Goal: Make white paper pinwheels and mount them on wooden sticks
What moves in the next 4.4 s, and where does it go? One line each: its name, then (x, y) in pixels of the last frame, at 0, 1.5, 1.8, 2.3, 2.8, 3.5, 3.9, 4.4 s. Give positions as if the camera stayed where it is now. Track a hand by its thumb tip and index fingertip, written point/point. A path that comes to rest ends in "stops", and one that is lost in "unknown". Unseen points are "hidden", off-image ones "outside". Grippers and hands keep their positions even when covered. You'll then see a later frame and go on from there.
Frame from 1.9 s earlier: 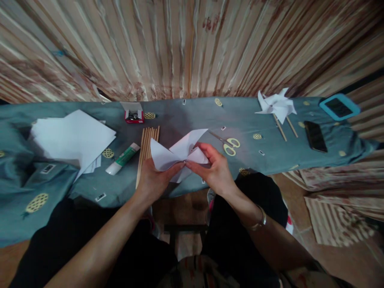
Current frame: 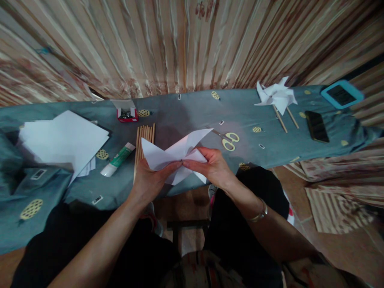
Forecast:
white paper pinwheel: (178, 157) (181, 161) (181, 161) (179, 158) (179, 158) (178, 159) (191, 149) (200, 148)
left hand: (181, 162)/(175, 159) (186, 163)/(179, 161) (183, 163)/(178, 162) (182, 164)/(176, 159) (182, 166)/(176, 161) (182, 165)/(176, 159) (172, 167)/(168, 146) (153, 153)/(156, 145)
right hand: (183, 163)/(184, 159) (182, 164)/(182, 161) (181, 165)/(182, 161) (183, 164)/(184, 161) (183, 164)/(182, 158) (183, 163)/(181, 158) (196, 153)/(196, 150) (207, 152)/(206, 150)

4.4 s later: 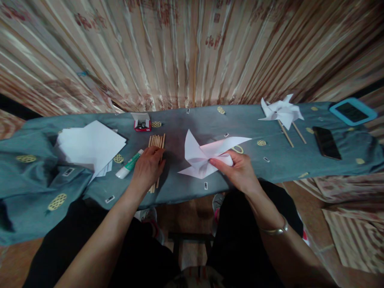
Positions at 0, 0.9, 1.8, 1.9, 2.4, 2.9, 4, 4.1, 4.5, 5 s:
white paper pinwheel: (205, 157) (201, 171) (211, 177) (212, 177) (211, 177) (210, 177) (211, 178) (210, 176) (203, 171) (189, 184)
wooden stick: hidden (189, 164) (194, 173) (194, 173) (195, 173) (195, 173) (190, 178) (190, 178) (186, 188) (183, 223)
left hand: (162, 159)/(166, 152) (184, 173)/(185, 171) (182, 181)/(188, 178) (182, 181)/(187, 180) (181, 182)/(184, 182) (180, 185)/(184, 185) (179, 186)/(186, 181) (181, 185)/(186, 180) (189, 191)/(190, 194) (190, 215)/(188, 207)
right hand: (211, 161)/(211, 160) (211, 173)/(206, 172) (222, 172)/(215, 170) (222, 172)/(215, 170) (221, 172)/(214, 169) (219, 171)/(213, 170) (218, 172)/(211, 169) (218, 171)/(210, 169) (209, 169)/(207, 168) (195, 183)/(196, 185)

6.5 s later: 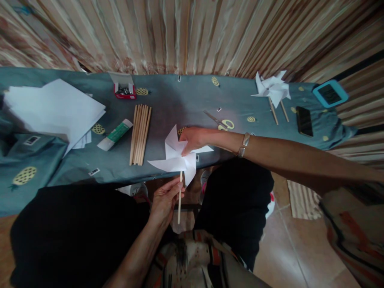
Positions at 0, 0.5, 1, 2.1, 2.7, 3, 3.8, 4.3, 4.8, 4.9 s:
white paper pinwheel: (181, 156) (182, 156) (181, 156) (181, 156) (181, 155) (182, 152) (180, 105) (186, 109) (181, 109) (180, 110)
wooden stick: (181, 189) (181, 188) (181, 189) (181, 189) (181, 187) (180, 185) (179, 148) (182, 145) (176, 158) (175, 158)
left hand: (186, 184)/(182, 178) (186, 184)/(182, 179) (186, 183)/(182, 179) (188, 190)/(184, 185) (188, 189)/(184, 183) (188, 187)/(184, 182) (189, 153)/(183, 148) (190, 150)/(184, 145) (183, 148)/(180, 143) (182, 148)/(178, 144)
right hand: (184, 155)/(185, 152) (185, 155)/(183, 152) (185, 155)/(182, 153) (184, 156)/(185, 152) (181, 150)/(187, 146) (190, 133)/(193, 122) (201, 130)/(196, 130) (197, 127)/(196, 126) (189, 138)/(190, 139) (204, 128)/(203, 133)

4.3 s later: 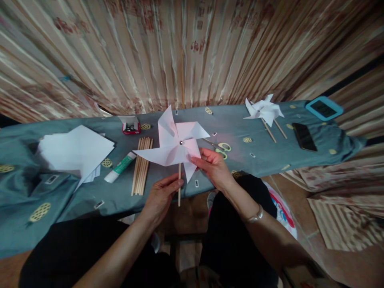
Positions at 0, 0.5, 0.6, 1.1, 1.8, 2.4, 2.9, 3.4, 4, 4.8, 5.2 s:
wooden stick: (179, 174) (175, 188) (174, 188) (174, 186) (173, 174) (174, 173) (174, 188) (173, 178) (176, 177) (174, 175) (174, 173)
left hand: (186, 181)/(182, 174) (181, 178)/(178, 172) (180, 178)/(177, 172) (180, 181)/(177, 176) (179, 178)/(175, 171) (181, 179)/(176, 172) (181, 180)/(179, 172) (178, 179)/(175, 178) (180, 182)/(176, 176) (179, 180)/(175, 173) (179, 180)/(175, 173)
right hand: (190, 159)/(191, 156) (185, 169)/(187, 168) (198, 158)/(199, 162) (205, 146)/(205, 139) (197, 156)/(199, 151) (186, 164)/(190, 167) (179, 171)/(182, 171) (202, 147)/(203, 154) (197, 149)/(196, 138) (193, 152)/(194, 149) (189, 156)/(196, 161)

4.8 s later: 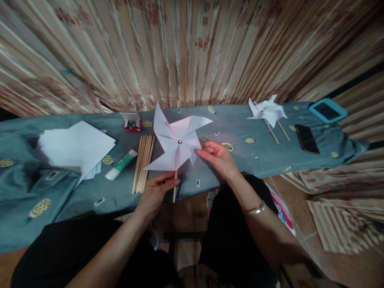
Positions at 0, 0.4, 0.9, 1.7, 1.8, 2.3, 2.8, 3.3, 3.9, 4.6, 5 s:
wooden stick: (176, 174) (176, 172) (177, 172) (177, 176) (175, 175) (177, 176) (175, 173) (174, 171) (175, 171) (175, 182) (177, 184)
right hand: (196, 151)/(196, 148) (193, 156)/(199, 161) (188, 161)/(191, 165) (182, 172)/(183, 172) (188, 166)/(191, 170) (203, 146)/(204, 140) (199, 151)/(201, 148) (191, 157)/(194, 159) (184, 165)/(188, 167) (199, 150)/(198, 154) (203, 146)/(202, 139)

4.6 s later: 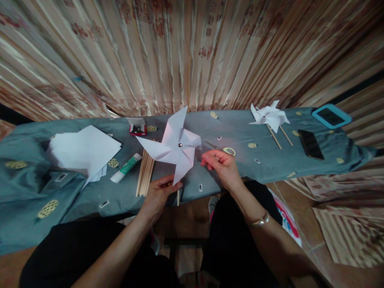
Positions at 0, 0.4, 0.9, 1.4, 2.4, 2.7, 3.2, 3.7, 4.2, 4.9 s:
wooden stick: (179, 186) (181, 188) (180, 179) (179, 177) (179, 174) (180, 175) (181, 190) (182, 183) (180, 180) (180, 177)
right hand: (202, 155)/(202, 159) (206, 150)/(206, 143) (204, 154)/(204, 151) (201, 158)/(203, 158) (190, 169)/(194, 170) (188, 170)/(188, 171) (185, 174)/(186, 175) (183, 177)/(185, 180) (217, 148)/(217, 147) (206, 155)/(206, 155)

